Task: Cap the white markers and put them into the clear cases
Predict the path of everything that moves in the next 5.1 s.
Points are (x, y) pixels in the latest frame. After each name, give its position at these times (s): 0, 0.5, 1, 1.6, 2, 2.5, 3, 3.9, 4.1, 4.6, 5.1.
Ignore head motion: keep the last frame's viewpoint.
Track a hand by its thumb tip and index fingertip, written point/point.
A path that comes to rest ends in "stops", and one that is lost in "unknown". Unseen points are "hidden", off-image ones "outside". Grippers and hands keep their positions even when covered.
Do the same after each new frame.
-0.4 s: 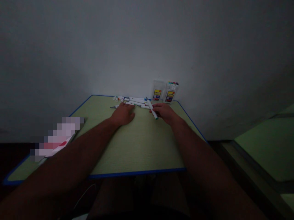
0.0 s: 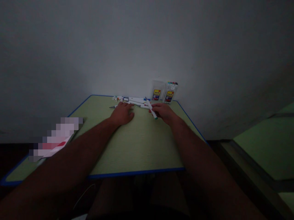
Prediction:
left hand: (133, 113)/(134, 105) (130, 112)/(130, 111) (132, 110)/(133, 109) (134, 109)/(135, 108) (134, 109)/(134, 108) (134, 111)/(136, 108) (134, 109)/(133, 108) stops
right hand: (152, 110)/(149, 108) (152, 110)/(149, 108) (151, 110)/(148, 104) (152, 110)/(149, 105) (151, 109)/(149, 102) (150, 110)/(149, 106) (150, 111)/(148, 107) (149, 109)/(148, 106) (148, 109)/(148, 106) (149, 110)/(148, 104) (149, 111)/(149, 103)

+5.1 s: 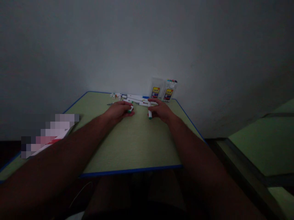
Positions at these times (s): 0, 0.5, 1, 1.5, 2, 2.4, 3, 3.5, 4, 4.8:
white marker with green end: (150, 112) (150, 111) (151, 110) (147, 106) (145, 108) (144, 109) (143, 110) (143, 109) (143, 106) (144, 106)
right hand: (148, 109)/(147, 100) (147, 109)/(148, 106) (148, 108)/(149, 108) (150, 107)/(151, 107) (149, 108)/(150, 108) (148, 109)/(149, 109) (147, 110)/(149, 110) (147, 109)/(149, 108) (146, 110)/(146, 104) (148, 110)/(148, 107)

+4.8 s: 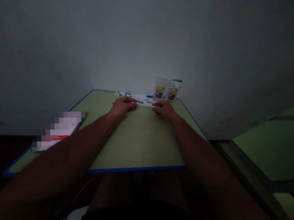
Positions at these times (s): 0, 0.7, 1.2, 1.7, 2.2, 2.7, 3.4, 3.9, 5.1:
right hand: (152, 109)/(152, 107) (153, 109)/(152, 106) (154, 102)/(156, 103) (157, 100)/(157, 99) (156, 103)/(158, 102) (156, 105)/(158, 104) (155, 105)/(157, 104) (155, 104)/(157, 103) (153, 107)/(153, 102)

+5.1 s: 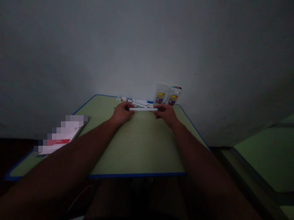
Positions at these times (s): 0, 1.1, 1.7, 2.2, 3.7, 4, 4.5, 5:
white marker with green end: (144, 109) (147, 116) (152, 118) (157, 112) (186, 80) (186, 77) (182, 78) (178, 81)
white cap with green end: (132, 109) (136, 110) (144, 107) (158, 101) hidden hidden hidden hidden
left hand: (134, 113)/(133, 108) (138, 113)/(138, 110) (140, 114)/(142, 105) (140, 119)/(141, 114) (143, 121)/(144, 117) stops
right hand: (153, 112)/(153, 108) (148, 117)/(147, 115) (148, 116)/(148, 114) (155, 111)/(159, 98) (198, 69)/(198, 68) (197, 64)/(197, 63) (192, 64)/(192, 64) (183, 72)/(183, 71)

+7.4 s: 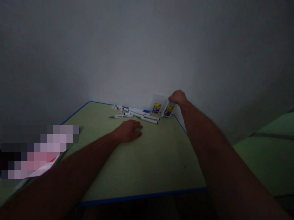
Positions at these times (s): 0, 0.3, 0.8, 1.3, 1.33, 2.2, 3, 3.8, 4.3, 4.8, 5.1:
white marker with purple end: (149, 120) (149, 120) (149, 120) (149, 120) (149, 120) (149, 120) (148, 121) (148, 124) (147, 125) (147, 126) (151, 123)
left hand: (141, 133)/(143, 127) (141, 133)/(142, 127) (141, 133)/(143, 127) (141, 132)/(141, 127) (140, 132)/(140, 127) (138, 131)/(138, 127) (132, 125)/(130, 121) (132, 125)/(130, 122) (131, 125)/(130, 122) (130, 124)/(128, 121) (125, 120)/(126, 118)

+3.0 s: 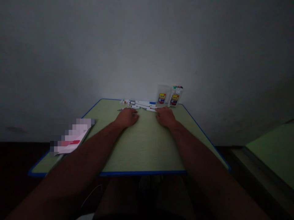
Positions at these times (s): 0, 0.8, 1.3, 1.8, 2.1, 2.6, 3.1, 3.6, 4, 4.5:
white cap with purple end: hidden hidden hidden hidden hidden hidden hidden (133, 99) (136, 111) (136, 112)
left hand: (138, 115)/(137, 113) (138, 116)/(137, 113) (138, 115)/(137, 113) (136, 115)/(135, 112) (132, 112)/(132, 110) (129, 108)/(133, 105) (132, 110)/(136, 107) (133, 104)/(135, 99) (136, 113)/(136, 109) (136, 113)/(137, 109)
right hand: (157, 115)/(155, 110) (157, 115)/(156, 114) (158, 118)/(155, 114) (157, 118)/(155, 116) (159, 116)/(158, 115) (159, 115)/(158, 113) (160, 115)/(159, 112) (160, 114)/(158, 112) (158, 114)/(156, 111) (154, 116)/(154, 113)

